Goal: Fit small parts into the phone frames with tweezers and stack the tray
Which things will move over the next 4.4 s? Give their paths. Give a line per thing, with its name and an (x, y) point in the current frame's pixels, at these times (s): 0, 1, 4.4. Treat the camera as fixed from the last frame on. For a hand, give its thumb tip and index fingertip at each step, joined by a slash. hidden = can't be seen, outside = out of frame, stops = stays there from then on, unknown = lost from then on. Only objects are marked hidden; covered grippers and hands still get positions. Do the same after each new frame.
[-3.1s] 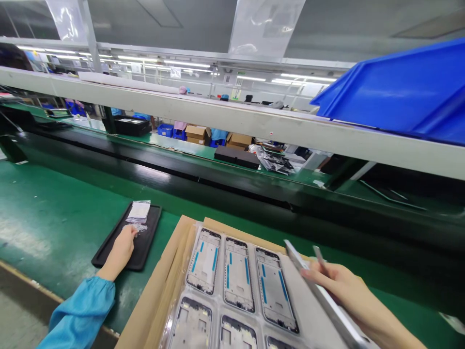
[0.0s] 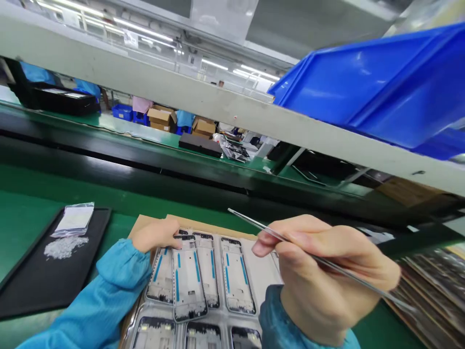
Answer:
metal tweezers: (320, 259) (240, 235) hidden
phone frame with blue strips: (187, 277) (186, 263) (298, 285)
left hand: (179, 248)/(173, 240) (195, 210)/(187, 199) (36, 277)/(40, 272)
right hand: (281, 246)/(300, 247) (207, 223)/(216, 234) (288, 271)/(305, 294)

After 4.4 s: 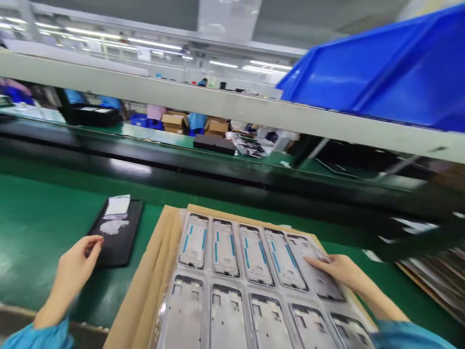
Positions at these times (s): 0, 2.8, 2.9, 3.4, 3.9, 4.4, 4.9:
metal tweezers: hidden (246, 214) (248, 215) (289, 210) (286, 207) (249, 205) (249, 206)
phone frame with blue strips: hidden (199, 222) (199, 222) (203, 251) (207, 232) (206, 224) (208, 223)
small clear part: hidden (198, 198) (198, 199) (225, 185) (226, 179) hidden hidden
left hand: (100, 243)/(101, 242) (199, 194)/(195, 204) (199, 196)/(194, 198) (193, 225)/(188, 224) (205, 203)/(198, 208) (209, 188)/(198, 184) (212, 191)/(209, 190)
right hand: (306, 255)/(324, 275) (223, 218)/(227, 208) (222, 218)/(226, 210) (256, 207)/(267, 198) (253, 204)/(264, 198) (222, 202)/(226, 207) (224, 203)/(226, 204)

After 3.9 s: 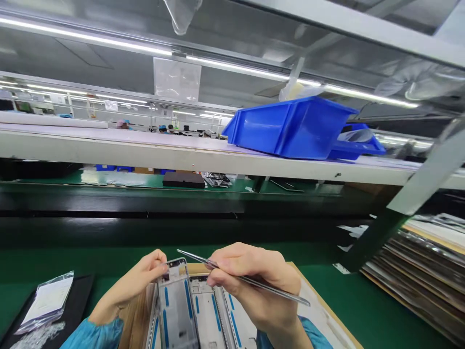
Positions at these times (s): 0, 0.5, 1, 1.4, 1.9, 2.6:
metal tweezers: (243, 278) (212, 272) (212, 272) (211, 281) (208, 297) (227, 300)
phone frame with blue strips: (177, 310) (166, 313) (166, 315) (163, 311) (161, 311) (155, 301)
left hand: (173, 263)/(167, 270) (169, 253)/(160, 242) (172, 257)/(172, 251) (167, 255)/(172, 254) (165, 253)/(167, 256) (154, 247)/(154, 250)
right hand: (212, 276)/(218, 274) (181, 274)/(186, 281) (186, 273)/(186, 277) (186, 277)/(183, 283) (184, 281)/(182, 284) (189, 280)/(187, 280)

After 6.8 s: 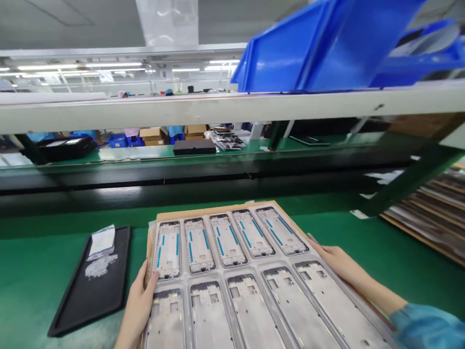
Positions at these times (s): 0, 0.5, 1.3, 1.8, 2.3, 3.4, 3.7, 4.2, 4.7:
metal tweezers: hidden (267, 200) (205, 212) stops
clear tray of phone frames: (238, 271) (228, 269) (234, 278) stops
left hand: (154, 268)/(148, 260) (158, 282)/(160, 265) (132, 292)/(141, 285) (92, 280)/(88, 287) (87, 279)/(83, 283) (72, 287)/(68, 291) (81, 284)/(78, 279) (89, 281)/(82, 283) (119, 270)/(115, 274)
right hand: (303, 240)/(308, 262) (262, 206)/(269, 217) (203, 217)/(211, 219) stops

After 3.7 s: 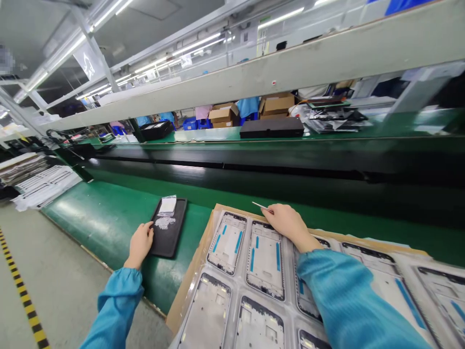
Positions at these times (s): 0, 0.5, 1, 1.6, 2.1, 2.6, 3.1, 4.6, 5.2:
metal tweezers: (262, 207) (264, 210) (266, 210) (268, 210) (266, 210) (264, 210) (263, 208) hidden (314, 265)
left hand: (154, 229)/(153, 225) (158, 229)/(155, 229) (176, 231)/(174, 232) (171, 233)/(169, 235) (171, 232)/(167, 232) (170, 230)/(168, 232) (165, 231)/(166, 230) (212, 215)/(196, 189) (212, 212)/(210, 212)

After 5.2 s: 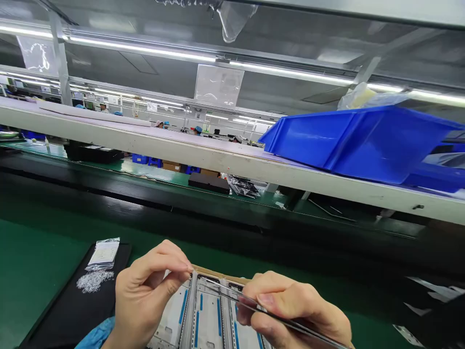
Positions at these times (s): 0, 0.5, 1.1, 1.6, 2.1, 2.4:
metal tweezers: (272, 314) (285, 333) (278, 334) (278, 329) (272, 318) (267, 322)
small clear part: (193, 272) (188, 280) (199, 287) (199, 285) (201, 282) (193, 281)
left hand: (189, 269)/(191, 271) (187, 280)/(181, 272) (194, 289)/(175, 241) (190, 280)/(176, 236) (191, 278)/(182, 238) (183, 268)/(184, 260)
right hand: (251, 319)/(265, 311) outside/(275, 313) (240, 345)/(252, 326) (244, 324)/(260, 332) (236, 313)/(252, 323) (237, 323)/(252, 333)

